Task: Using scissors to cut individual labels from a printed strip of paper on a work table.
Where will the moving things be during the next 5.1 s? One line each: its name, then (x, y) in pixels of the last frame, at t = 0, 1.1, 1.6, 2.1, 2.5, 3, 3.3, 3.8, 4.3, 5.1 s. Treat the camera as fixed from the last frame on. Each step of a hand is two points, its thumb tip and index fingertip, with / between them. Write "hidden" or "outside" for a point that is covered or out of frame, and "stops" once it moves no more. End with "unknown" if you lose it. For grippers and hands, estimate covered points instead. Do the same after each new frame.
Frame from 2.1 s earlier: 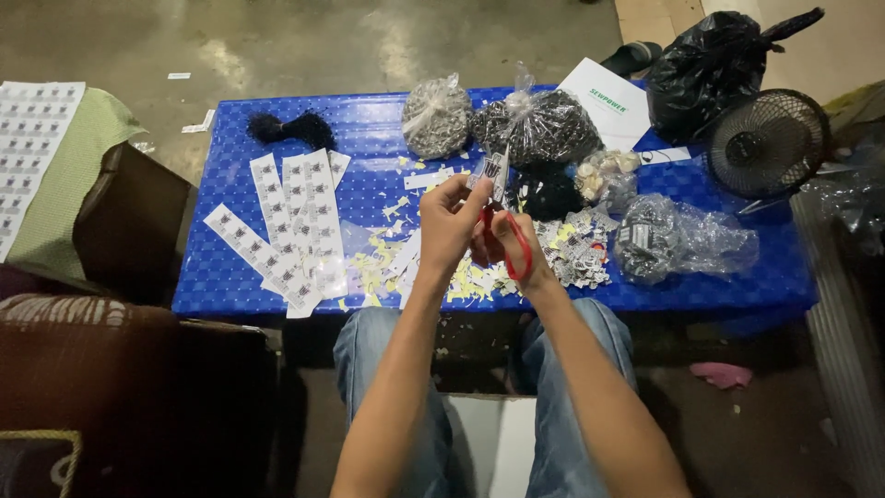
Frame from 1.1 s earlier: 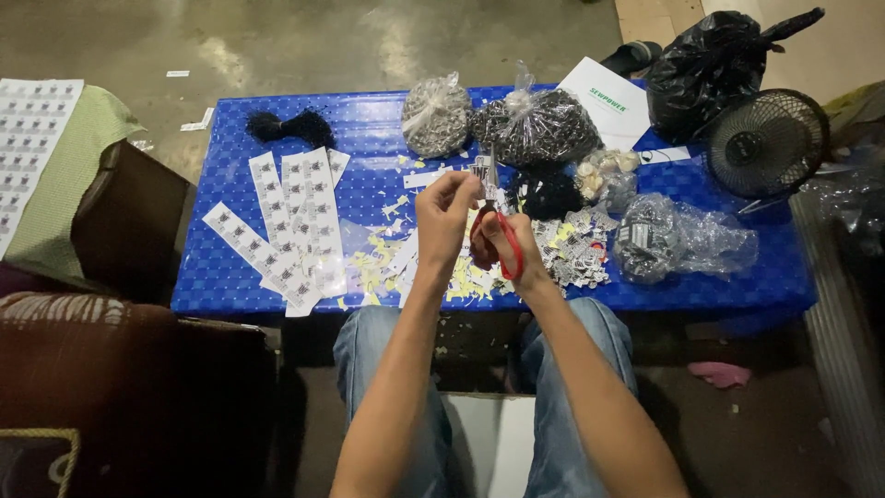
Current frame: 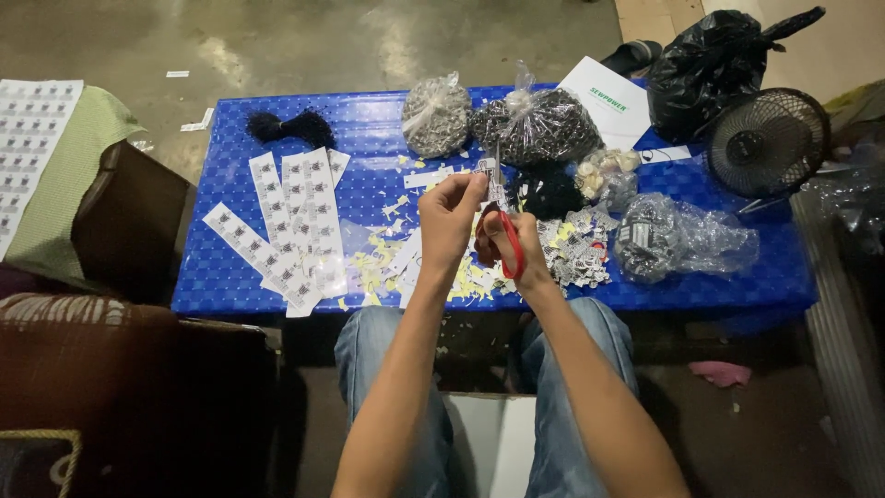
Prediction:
small printed label: (489, 176) (492, 181) (501, 183) (485, 189) (500, 200) (504, 200) (502, 199) (502, 199) stops
right hand: (485, 208)/(480, 249) (485, 207)/(477, 254) (483, 205)/(474, 247) (473, 221)/(478, 258) (489, 229)/(496, 264) (494, 230)/(503, 262) (493, 230)/(499, 259) (496, 221)/(496, 257) (492, 212)/(487, 254) (484, 216)/(495, 255)

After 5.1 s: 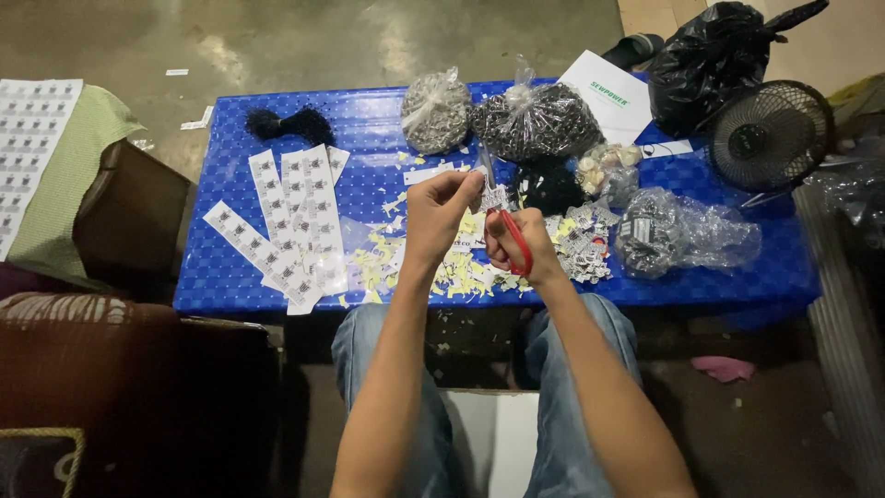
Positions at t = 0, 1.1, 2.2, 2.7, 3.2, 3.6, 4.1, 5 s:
red-handled scissors: (501, 214) (542, 178) (513, 218) (513, 211) (512, 210) (511, 209) stops
small printed label: (492, 194) (493, 191) (487, 178) (487, 177) (486, 175) (485, 172) (482, 171) (476, 169)
left hand: (482, 174)/(486, 184) (462, 170)/(467, 161) (490, 178)/(496, 188) (493, 179)/(500, 186) (494, 177)/(497, 186) (494, 175)/(497, 187) (487, 175)/(491, 194) (487, 173)/(491, 190)
right hand: (481, 212)/(494, 251) (505, 189)/(501, 200) (482, 228)/(486, 238) (488, 219)/(492, 247) (489, 219)/(493, 246) (491, 216)/(494, 248) (492, 210)/(499, 251) (488, 204)/(498, 248)

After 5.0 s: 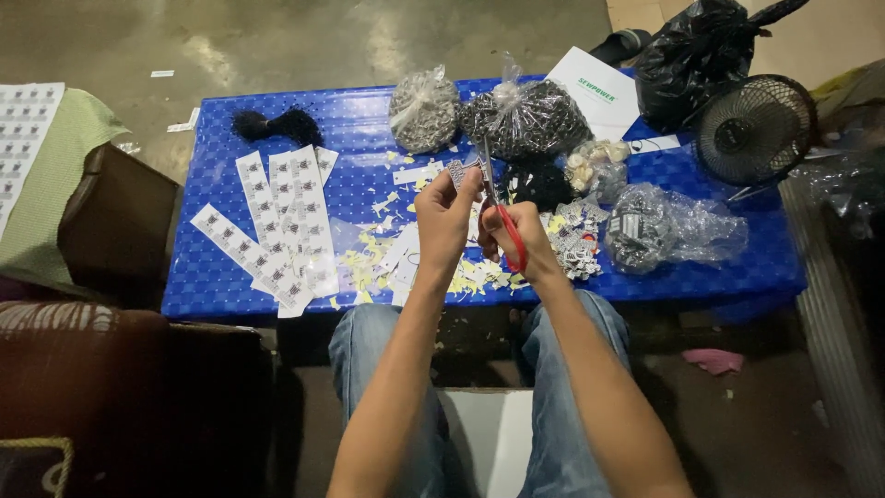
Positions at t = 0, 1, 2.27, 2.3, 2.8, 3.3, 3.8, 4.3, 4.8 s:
red-handled scissors: (495, 206) (498, 209) (494, 210) (494, 210) (499, 210) (499, 210) (522, 196) (578, 202) (572, 182)
small printed label: (465, 169) (483, 176) (486, 188) (486, 188) (482, 188) (483, 189) (495, 196) (561, 220) hidden
left hand: (475, 173)/(480, 190) (487, 179)/(487, 181) (478, 174)/(484, 180) (477, 174)/(484, 180) (479, 174)/(483, 185) (478, 174)/(483, 186) (504, 187)/(503, 189) (454, 174)/(464, 184) (432, 200)/(435, 197)
right hand: (477, 204)/(488, 248) (484, 204)/(475, 248) (478, 198)/(469, 246) (478, 198)/(469, 246) (482, 211)/(489, 250) (485, 209)/(489, 252) (476, 206)/(489, 222) (550, 220)/(564, 231) (538, 184)/(552, 201)

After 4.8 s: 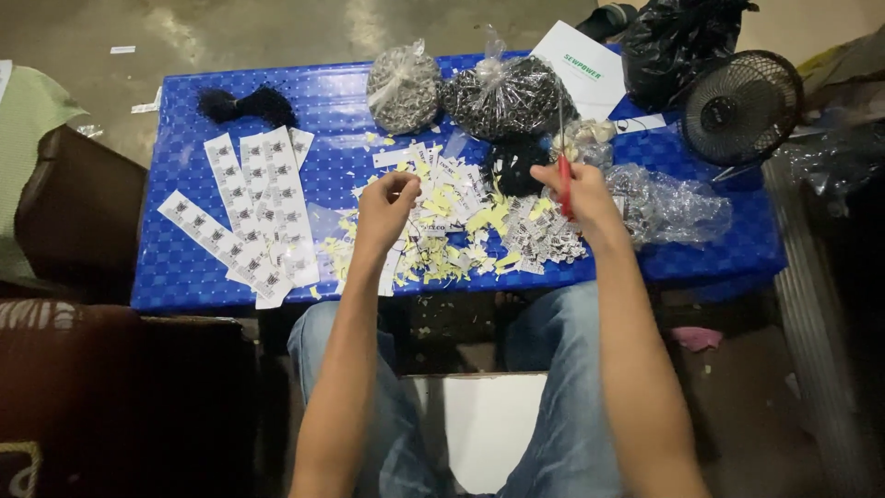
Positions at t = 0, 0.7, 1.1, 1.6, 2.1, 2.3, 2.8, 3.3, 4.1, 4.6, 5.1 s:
red-handled scissors: (564, 162) (534, 136) (552, 127) (565, 127) (588, 128) (568, 141) (541, 215) (529, 171) (505, 169) (512, 157) (564, 131)
white tag with black string: hidden (388, 230) (346, 195) (252, 164) (319, 193) (327, 202) stops
left hand: (418, 182)/(421, 179) (382, 239)/(384, 229) (345, 215)/(347, 202) (259, 178)/(258, 156) (316, 230)/(302, 185) (385, 223)/(390, 182) (456, 238)/(452, 205) (481, 271)/(488, 248) (396, 209)/(398, 198) (394, 208)/(372, 185) (461, 245)/(433, 210)
right hand: (528, 165)/(543, 182) (515, 148)/(517, 156) (532, 139)/(532, 145) (547, 125)/(543, 139) (570, 129)/(566, 143) (542, 153)/(548, 165) (539, 240)/(540, 236) (532, 202)/(535, 184) (504, 192)/(506, 177) (508, 180)/(511, 167) (555, 131)/(537, 145)

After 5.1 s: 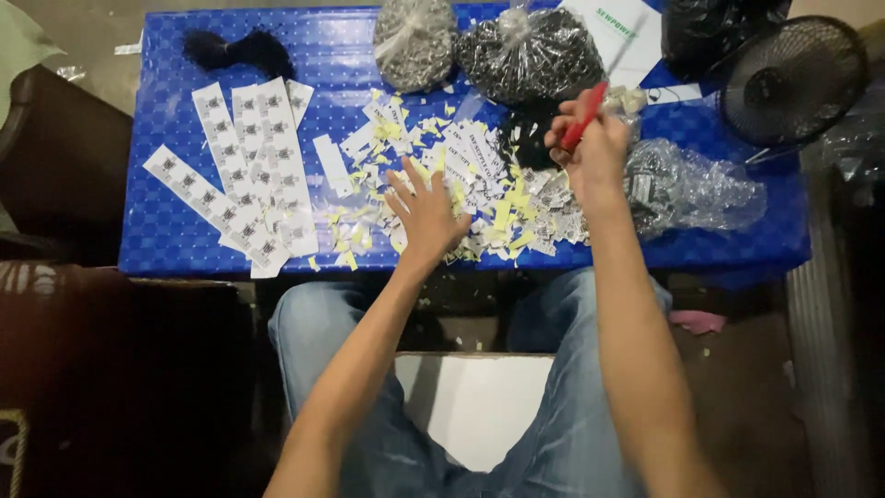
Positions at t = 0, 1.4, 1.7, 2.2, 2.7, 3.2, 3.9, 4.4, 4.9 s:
red-handled scissors: (596, 94) (552, 101) (548, 102) (482, 127) (557, 93) (527, 124) (478, 168) stops
printed label strip: (253, 158) (337, 153) (313, 141) (332, 144) (425, 129) (388, 122) (418, 125) (422, 124) (429, 120)
printed label strip: (286, 165) (374, 145) (334, 181) stops
pile of white and yellow paper scraps: (445, 187) (454, 208) stops
left hand: (469, 216)/(441, 177) (333, 197)/(324, 183) (318, 186)/(316, 182) (353, 147)/(342, 152) (461, 144)/(448, 136) (433, 116)/(434, 125) (462, 122)/(467, 144) (462, 120)/(465, 141) (463, 118)/(470, 149)
right hand: (586, 94)/(563, 110) (541, 96)/(525, 120) (536, 96)/(522, 119) (464, 148)/(467, 147) (501, 113)/(528, 98) (534, 114)/(490, 140) (464, 190)/(469, 211) (459, 171)/(466, 203) (471, 178)/(462, 205)

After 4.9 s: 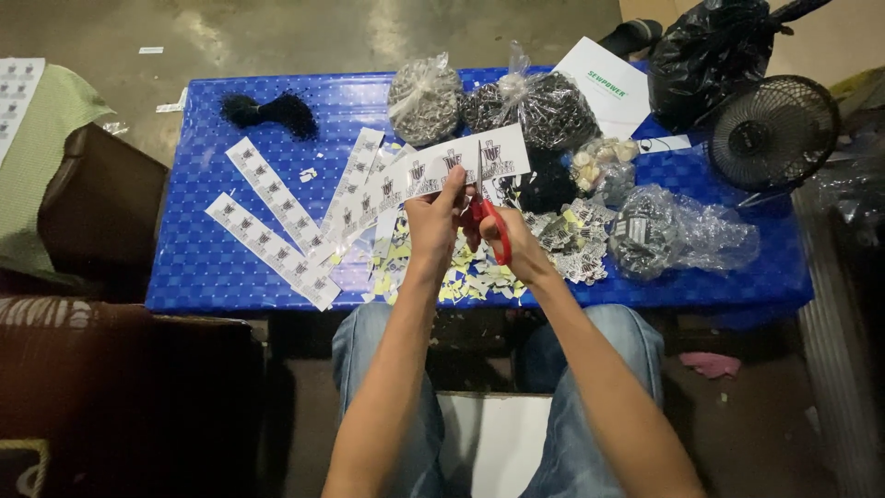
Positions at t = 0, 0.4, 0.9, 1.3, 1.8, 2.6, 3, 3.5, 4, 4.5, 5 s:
red-handled scissors: (481, 205) (479, 204) (481, 203) (480, 204) (488, 202) (499, 199) (501, 196) (504, 193) (556, 172) (548, 178) (503, 204)
printed label strip: (434, 169) (426, 167) (428, 164) (427, 165) (403, 171) (416, 173) (417, 176) (400, 180) (450, 170) (439, 163) (424, 157)
left hand: (466, 166)/(473, 193) (462, 164)/(470, 185) (464, 163)/(468, 178) (463, 164)/(463, 177) (448, 156)/(424, 157) (457, 176)/(437, 157) (461, 168)/(440, 149) (461, 189)/(444, 178) (488, 172)/(480, 177) (474, 163)/(479, 199) (457, 161)/(459, 180)
right hand: (473, 219)/(466, 243) (464, 216)/(472, 246) (462, 214)/(468, 238) (463, 222)/(466, 234) (466, 211)/(472, 239) (485, 194)/(485, 237) (487, 190)/(485, 234) (491, 187)/(490, 229) (516, 183)/(533, 188) (516, 175)/(522, 189) (486, 217)/(485, 234)

